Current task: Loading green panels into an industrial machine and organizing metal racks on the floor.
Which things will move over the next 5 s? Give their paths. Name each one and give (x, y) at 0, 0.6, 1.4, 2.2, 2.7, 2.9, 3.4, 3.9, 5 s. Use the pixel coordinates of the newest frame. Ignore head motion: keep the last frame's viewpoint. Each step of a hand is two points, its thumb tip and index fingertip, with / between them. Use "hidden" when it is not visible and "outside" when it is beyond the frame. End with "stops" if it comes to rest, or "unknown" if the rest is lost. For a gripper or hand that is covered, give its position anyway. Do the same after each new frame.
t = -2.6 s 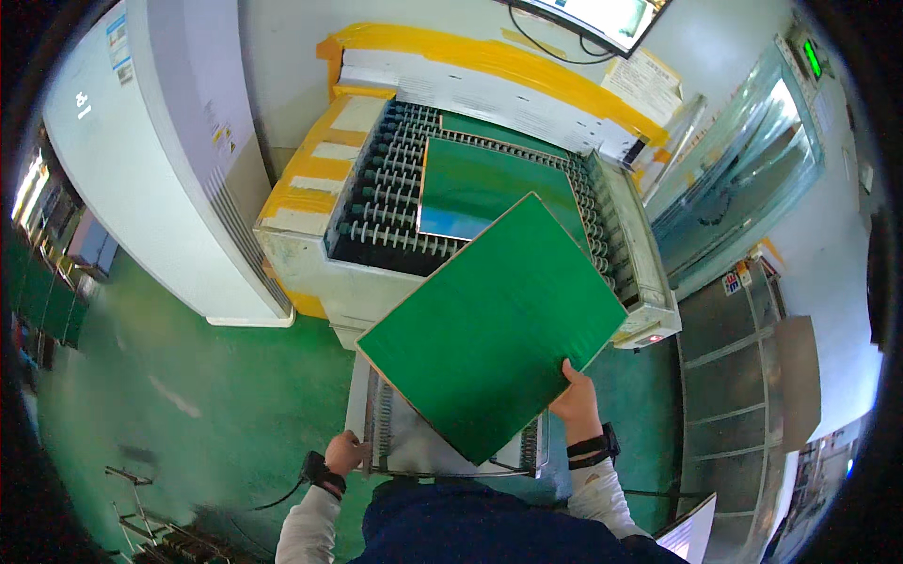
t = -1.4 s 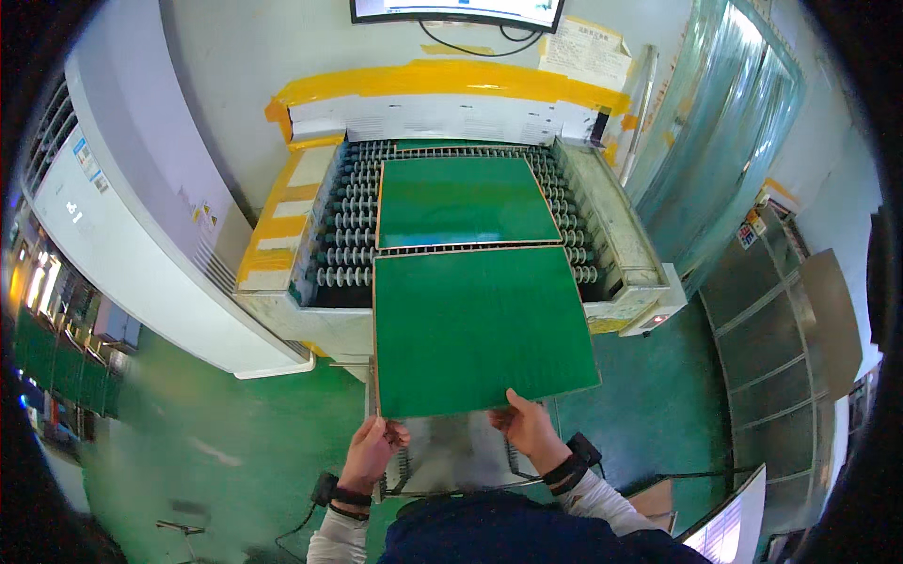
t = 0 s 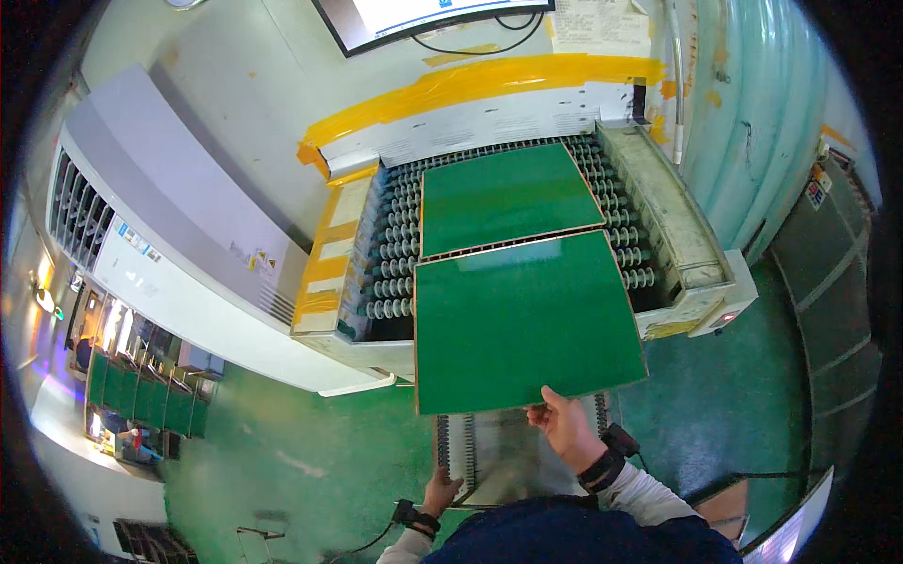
green circuit panel: (525, 323) (520, 309) (515, 298) (515, 287) (512, 279) (507, 281) (483, 237) stops
green circuit panel: hidden hidden hidden hidden hidden hidden hidden (502, 380) (513, 246)
left hand: (458, 477)/(454, 472) (452, 491)/(436, 482) (445, 497)/(442, 489) (442, 497)/(438, 494) (446, 494)/(442, 491) (444, 497)/(440, 491) (443, 488)/(436, 490) (453, 487)/(444, 488) (453, 476)/(450, 479)
right hand: (547, 390)/(536, 395) (551, 374)/(541, 382) (550, 362)/(542, 367) (548, 347)/(540, 357) (543, 342)/(537, 351) (544, 336)/(538, 347) (506, 394)/(508, 373) (520, 394)/(526, 388) (607, 310)/(606, 295)

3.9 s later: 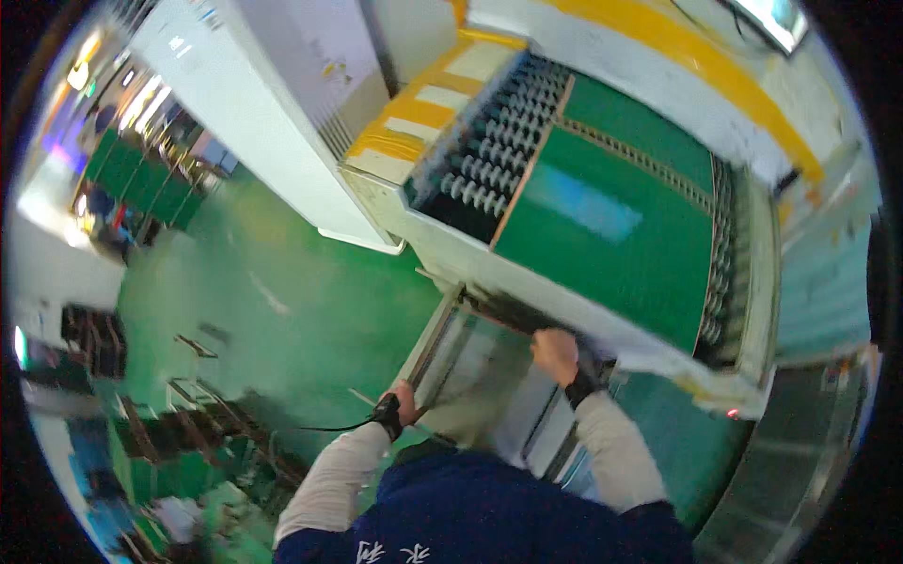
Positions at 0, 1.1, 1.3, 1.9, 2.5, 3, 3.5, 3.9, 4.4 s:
green circuit panel: (525, 324) (669, 231) (623, 282) (563, 350) (507, 341) (576, 349) (568, 341) (578, 327) (582, 322)
left hand: (414, 398)/(403, 395) (420, 388)/(413, 388) (418, 386)/(414, 388) (422, 380)/(413, 376) (388, 369)/(404, 362) (443, 388)/(457, 383) (424, 375)/(443, 375) (419, 391)/(407, 384) (428, 409)/(416, 400)
right hand: (533, 349)/(541, 346) (707, 358)/(711, 341) (647, 402)/(647, 391) (576, 443)/(576, 426) (526, 427)/(526, 403) (573, 425)/(570, 415) (561, 414)/(552, 404) (576, 403)/(569, 390) (566, 399)/(563, 389)

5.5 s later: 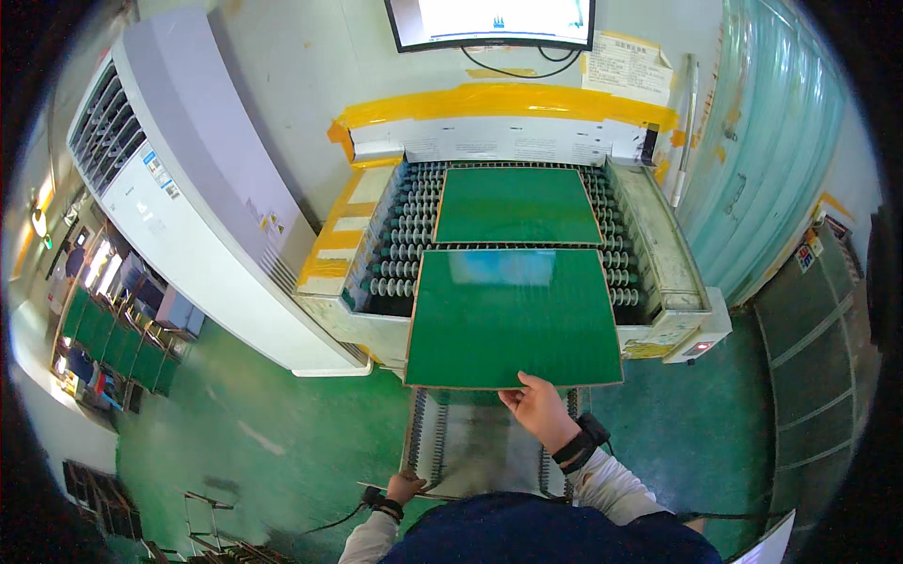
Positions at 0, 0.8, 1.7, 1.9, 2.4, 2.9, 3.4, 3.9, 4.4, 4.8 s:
green circuit panel: (512, 317) (515, 305) (512, 293) (512, 290) (514, 282) (513, 276) (512, 269) (501, 264) stops
left hand: (424, 482)/(418, 484) (423, 483)/(416, 484) (423, 481)/(417, 484) (423, 484)/(417, 486) (422, 486)/(415, 483) (423, 487)/(415, 488) (423, 484)/(418, 490) (424, 483)/(418, 487) (432, 476)/(427, 480) (430, 469)/(428, 464)
right hand: (523, 373)/(515, 375) (521, 359)/(517, 364) (520, 347)/(513, 348) (521, 345)/(513, 346) (521, 338)/(515, 341) (521, 335)/(510, 344) (519, 326)/(503, 340) (483, 379)/(490, 370) (491, 380)/(498, 375) (501, 387)/(505, 377)

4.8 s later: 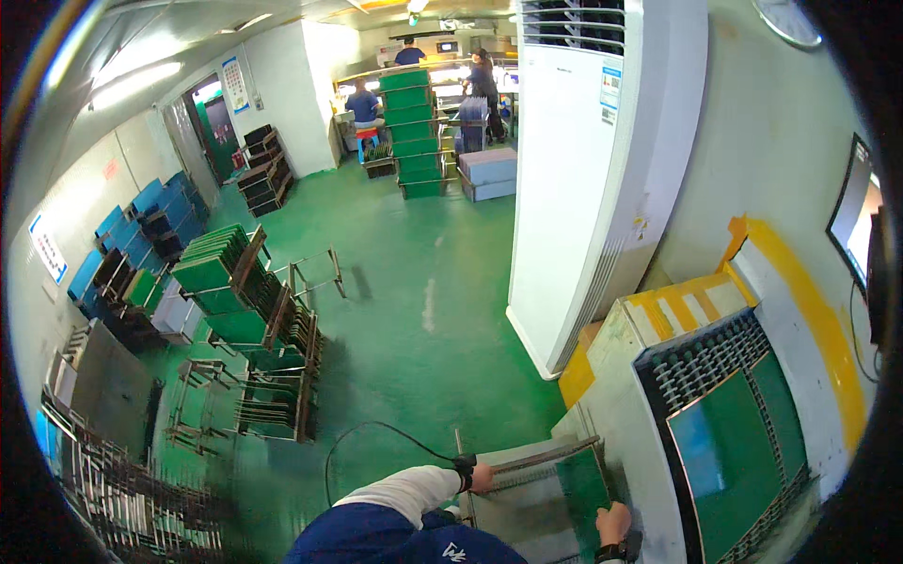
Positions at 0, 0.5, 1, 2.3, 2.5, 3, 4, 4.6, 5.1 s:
green circuit panel: (587, 501) (607, 500) (671, 502) (652, 516) (657, 515) (664, 513) (677, 507) (686, 503) (693, 499)
left hand: (490, 482)/(493, 478) (494, 486)/(492, 480) (493, 490)/(484, 484) (486, 480)/(479, 477) stops
right hand: (599, 513)/(609, 513) (626, 515)/(640, 509) outside/(669, 557) (589, 554)/(583, 543) (594, 553)/(587, 542) (602, 549)/(594, 540) (621, 543)/(615, 533) (634, 539)/(626, 529) (644, 536)/(638, 527)

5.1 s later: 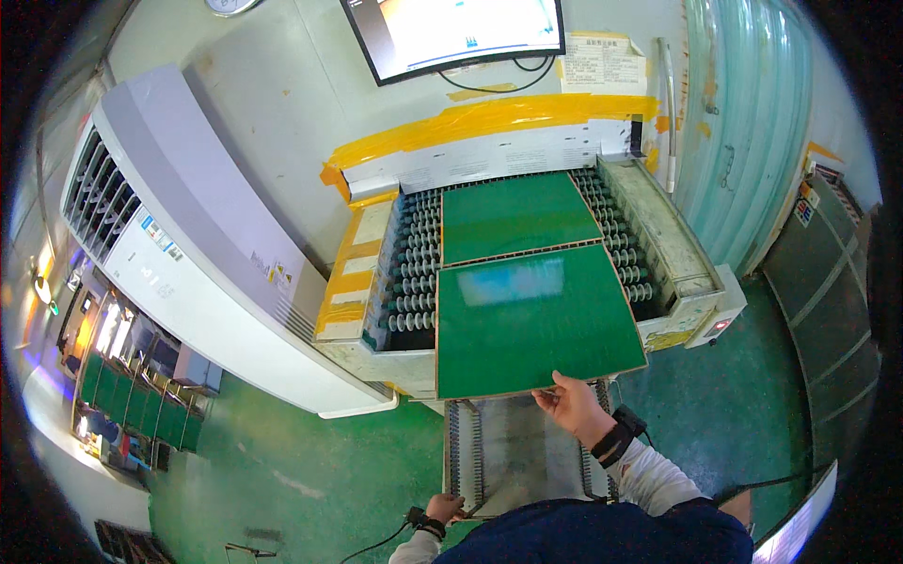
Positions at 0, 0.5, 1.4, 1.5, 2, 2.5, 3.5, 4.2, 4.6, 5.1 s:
green circuit panel: (535, 321) (534, 315) (526, 303) (525, 303) (502, 288) stops
slotted metal rack: (529, 453) (529, 453) (525, 446) (525, 447) (511, 447) (512, 455) (490, 459) (477, 459) (488, 457) (524, 472)
left hand: (463, 499)/(462, 506) (464, 499)/(460, 506) (511, 528)/(500, 528) (511, 530)/(499, 533) (504, 524)/(500, 532) (517, 517)/(512, 521) (524, 514)/(532, 513) (457, 483)/(444, 482) (491, 485)/(478, 478) (504, 502)/(491, 497)
right hand: (557, 373)/(546, 377) (555, 368)/(547, 369) (553, 354)/(548, 360) (552, 352)/(547, 359) (519, 390)/(516, 396) (506, 389)/(507, 392) (513, 383)/(508, 385) (518, 383)/(520, 382) (597, 412)/(612, 399) (585, 439)/(587, 432)

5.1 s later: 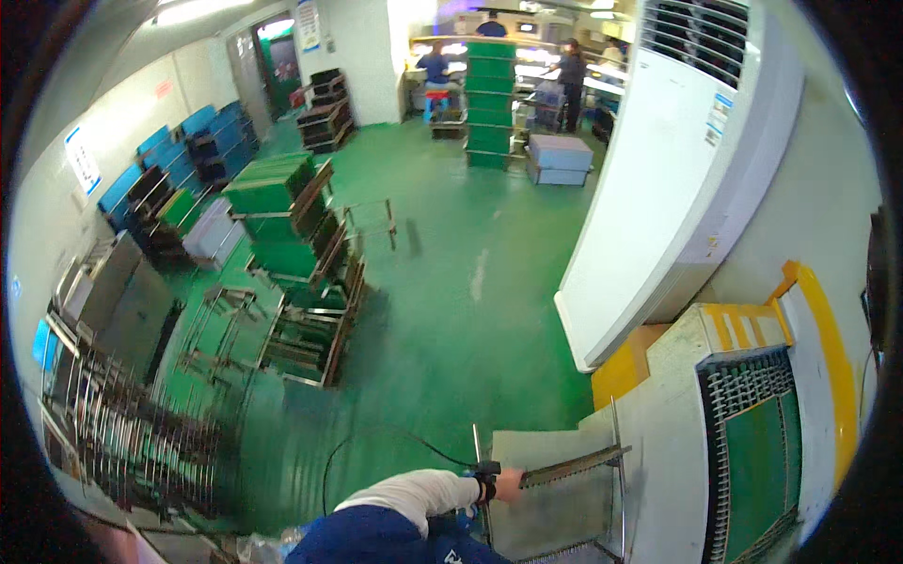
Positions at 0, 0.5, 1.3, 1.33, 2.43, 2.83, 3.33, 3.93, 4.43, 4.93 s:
slotted metal rack: (553, 510) (540, 495) (311, 389) (303, 390) (193, 298) (179, 291) (179, 306) (196, 322) (201, 326) (204, 331)
left hand: (516, 492)/(520, 479) (465, 484)/(468, 466) (261, 439)/(254, 425) (256, 440)/(249, 427) (184, 357)/(183, 357) (172, 341)/(173, 343) (175, 348)/(174, 352) (188, 358)/(189, 365) (191, 360)/(184, 370) (192, 360)/(184, 377)
right hand: (565, 559)/(565, 560) (560, 513)/(571, 511) (410, 401)/(430, 397) (397, 394)/(413, 391) (236, 265)/(239, 264) (211, 256)/(212, 258) (203, 267)/(206, 270) (219, 282)/(222, 284) (223, 289)/(226, 285) (225, 292)/(231, 287)

